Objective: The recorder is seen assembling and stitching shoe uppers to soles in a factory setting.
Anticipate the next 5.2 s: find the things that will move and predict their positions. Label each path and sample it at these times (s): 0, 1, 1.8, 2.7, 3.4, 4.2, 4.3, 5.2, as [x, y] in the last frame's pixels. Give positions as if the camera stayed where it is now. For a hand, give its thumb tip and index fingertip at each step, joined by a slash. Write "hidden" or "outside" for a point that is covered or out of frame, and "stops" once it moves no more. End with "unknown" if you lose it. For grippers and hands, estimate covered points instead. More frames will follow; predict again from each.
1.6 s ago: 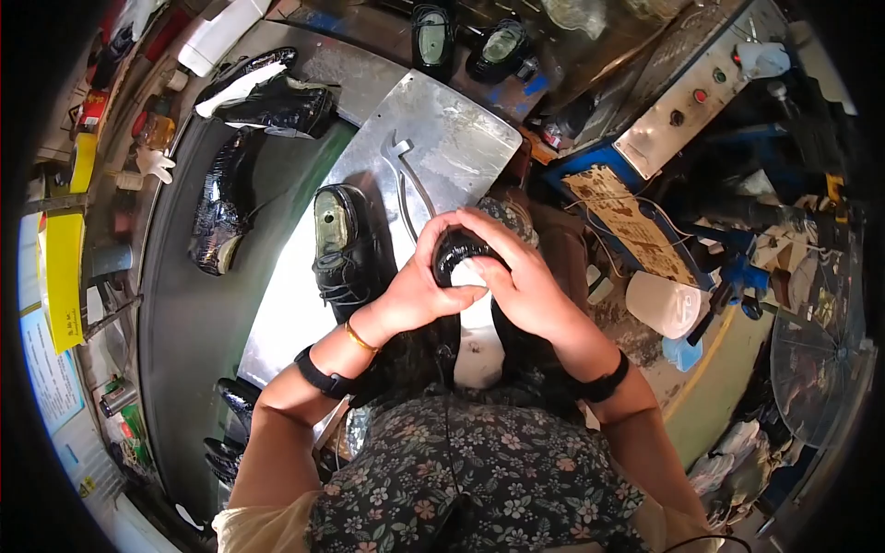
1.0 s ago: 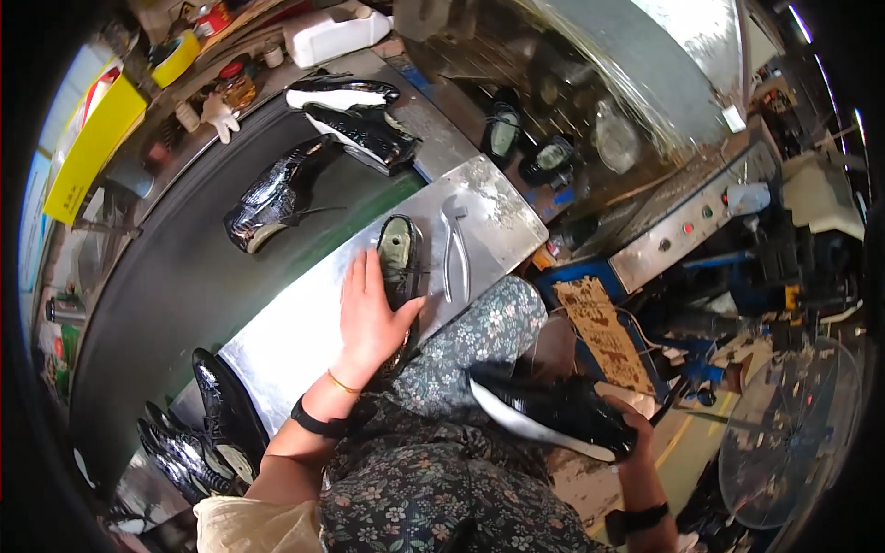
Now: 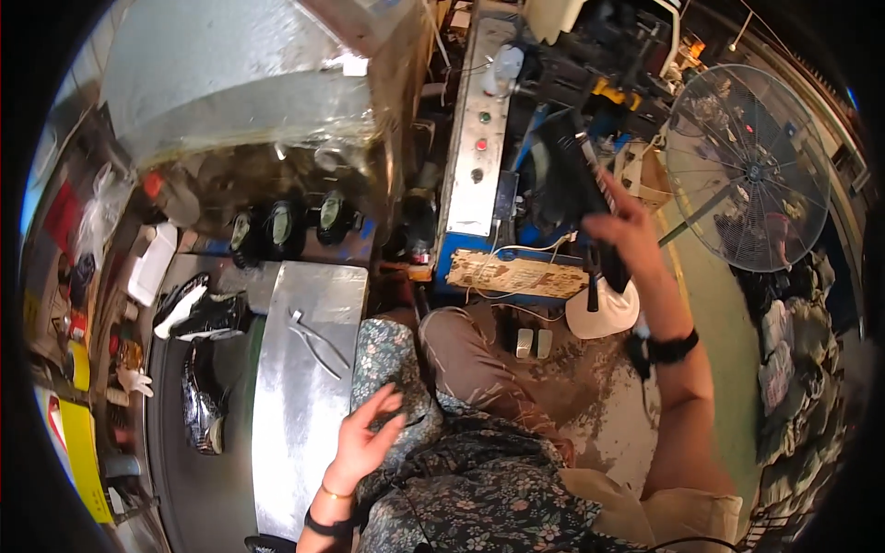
black leather shoe on a last: [586, 194] [613, 147] [619, 178] stops
black leather shoe on a last: [214, 317] [214, 317] [267, 301] [458, 393] [432, 411] [389, 403] [388, 404] [443, 419]
left hand: [400, 423]/[391, 389] [328, 389]/[318, 378] [232, 318]/[242, 326] [409, 344]/[417, 333] [393, 371]/[380, 353] [359, 372]/[349, 381] [360, 376]/[348, 378] [459, 416]/[448, 365]
right hand: [591, 228]/[596, 180] [605, 162]/[609, 132] [350, 356]/[340, 276] [431, 375]/[415, 348] [419, 373]/[421, 388] [387, 410]/[404, 361] [390, 414]/[404, 365] [467, 392]/[465, 382]

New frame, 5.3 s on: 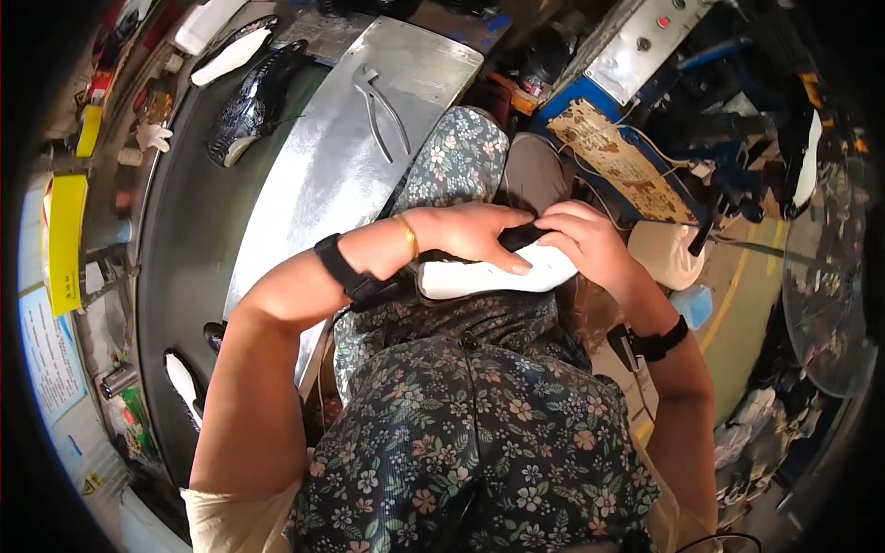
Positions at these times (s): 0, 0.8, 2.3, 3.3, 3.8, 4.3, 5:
black leather shoe on a last: [803, 163] [803, 163] [803, 163] [803, 163] [803, 163] [803, 163] [593, 149]
black leather shoe on a last: [494, 265] [501, 269] [529, 264] [524, 283] [382, 167] [334, 158] [334, 158]
metal lasting pliers: [379, 109] [565, 155] [581, 271] [588, 271] [528, 118] [388, 92] [388, 92]
left hand: [519, 276]/[537, 211] [517, 272]/[512, 214] [532, 279]/[528, 217] [561, 278]/[535, 231] [411, 163]/[376, 114] [421, 269]/[415, 232] [524, 83]/[571, 91]
right hand: [541, 243]/[546, 232] [566, 214]/[572, 217] [599, 312]/[603, 303] [593, 302]/[599, 305] [517, 173]/[523, 160] [677, 110]/[676, 83] [609, 263]/[678, 153]

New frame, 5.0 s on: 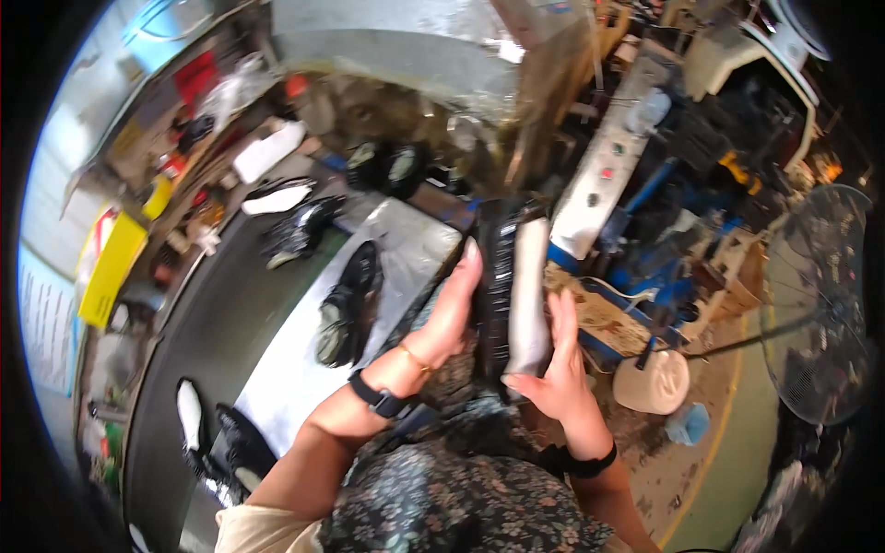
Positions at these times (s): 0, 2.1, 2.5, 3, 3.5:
black leather shoe on a last: [512, 297] [419, 179] stops
black leather shoe on a last: [350, 304] [728, 232] [732, 225] [730, 191] [728, 209]
glossy black crocodile-pattern shoe: [303, 229] [303, 229] [303, 229] [298, 221] [439, 335]
left hand: [465, 260]/[501, 260] [385, 369]/[390, 356] [366, 282]/[360, 254] [313, 220]/[315, 207] [394, 310]/[391, 287]
right hand: [521, 368]/[578, 287] [712, 249]/[728, 216] [713, 249]/[729, 216] [734, 211]/[740, 184] [437, 267]/[438, 253]

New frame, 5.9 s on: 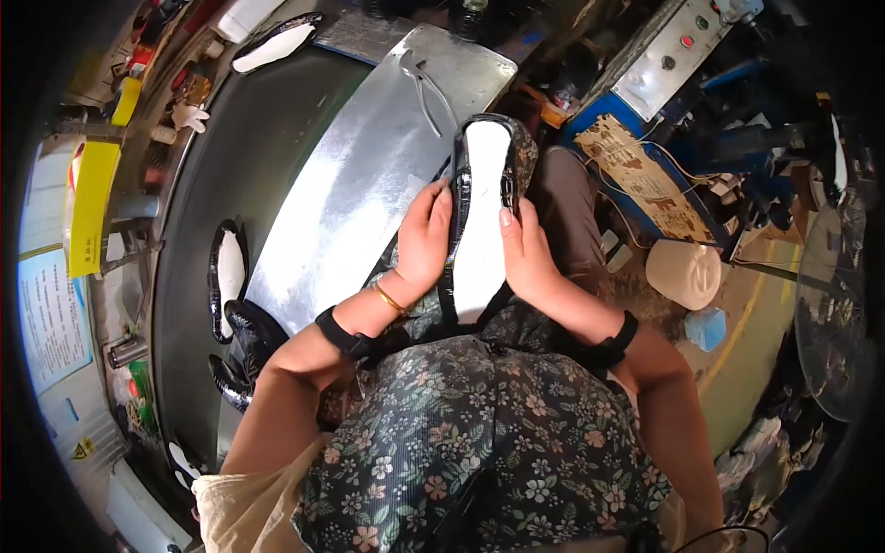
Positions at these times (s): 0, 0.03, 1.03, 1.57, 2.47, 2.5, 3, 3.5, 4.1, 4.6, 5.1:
black leather shoe on a last: [832, 155] [832, 155] [832, 155] [763, 152] [471, 28] [458, 20] [415, 4] stops
glossy black crocodile-pattern shoe: [481, 221] [482, 219] [378, 155] [355, 178] [355, 150] [347, 153] [669, 169] [829, 170] [825, 165] [820, 135] hidden
left hand: [441, 192]/[444, 183] [442, 184]/[448, 181] [398, 217]/[331, 186] [495, 206]/[503, 184] [374, 165]/[338, 138] [367, 161]/[334, 140] [447, 246]/[456, 200] [428, 241]/[427, 215] [434, 241]/[438, 220] [319, 69]/[317, 37] [295, 56]/[290, 42]
right hand: [501, 211]/[505, 200] [503, 209]/[505, 204] [704, 85]/[701, 69] [733, 189]/[776, 159] [522, 53]/[530, 36] [484, 42]/[501, 22] [668, 222]/[678, 158] [815, 191]/[831, 170] [788, 166]/[814, 159] [813, 156]/[827, 141] [782, 165]/[784, 160]

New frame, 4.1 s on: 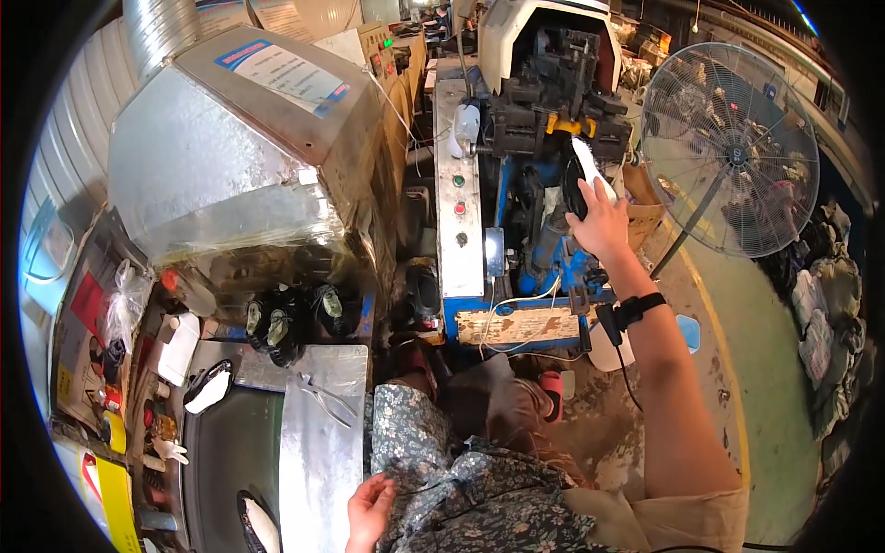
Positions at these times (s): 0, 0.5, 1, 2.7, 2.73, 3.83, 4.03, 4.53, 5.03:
glossy black crocodile-pattern shoe: [586, 180] [582, 149] hidden [589, 203] stops
glossy black crocodile-pattern shoe: [209, 387] [209, 387] [202, 390] [397, 459] [399, 459] [402, 466] [405, 472] [415, 462] [394, 464]
left hand: [388, 490]/[382, 475] [250, 402]/[236, 377] [229, 395]/[220, 384] [385, 421]/[364, 403] [382, 418]/[364, 400] [372, 443]/[369, 455] [388, 465]/[364, 456] [374, 403]/[373, 429] [406, 490]/[402, 466]
right hand: [573, 218]/[585, 181] [591, 171]/[589, 143] [579, 212]/[579, 205] [400, 439]/[396, 419] [407, 438]/[404, 421] [396, 450]/[398, 426] [401, 455]/[402, 431] [379, 393]/[384, 395] [366, 378]/[365, 387]

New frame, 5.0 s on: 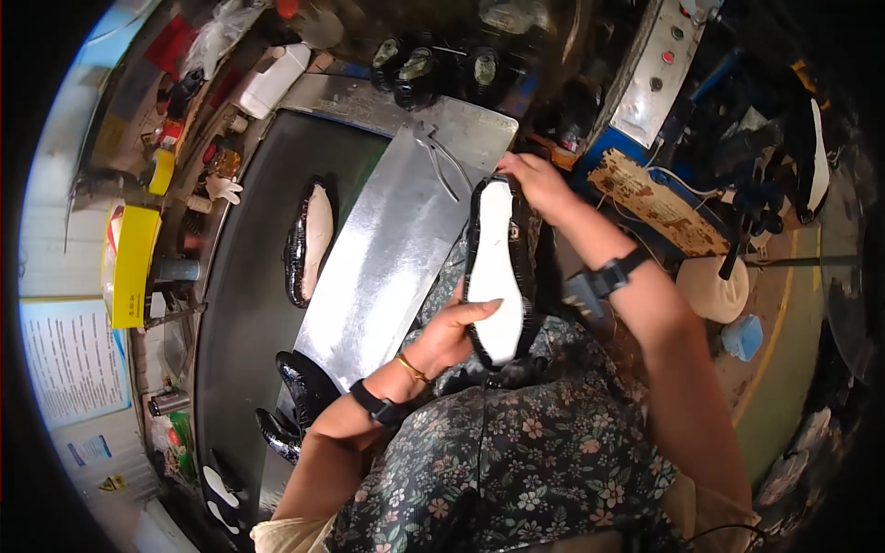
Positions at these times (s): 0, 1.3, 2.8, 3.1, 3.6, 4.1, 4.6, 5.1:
glossy black crocodile-pattern shoe: [810, 156] [563, 344] hidden hidden hidden hidden hidden hidden
glossy black crocodile-pattern shoe: [495, 270] [387, 235] [548, 316] [550, 316] [543, 313] [550, 316] [554, 312] [554, 327]
metal lasting pliers: [440, 159] [440, 159] [622, 315] [620, 308] [610, 302] [607, 301] [612, 300] [630, 306]
left hand: [494, 308]/[498, 276] [527, 303]/[502, 240] [569, 323]/[562, 271] [574, 325]/[561, 273] [571, 321]/[556, 273] [573, 320]/[558, 268] [595, 294]/[570, 281] [600, 317]/[579, 274]
right hand: [506, 157]/[496, 167] [630, 336]/[593, 308] [632, 341]/[634, 330] [636, 332]/[646, 332] [623, 332]/[635, 335] [625, 324]/[640, 326] [618, 309]/[626, 297] [629, 339]/[634, 339]

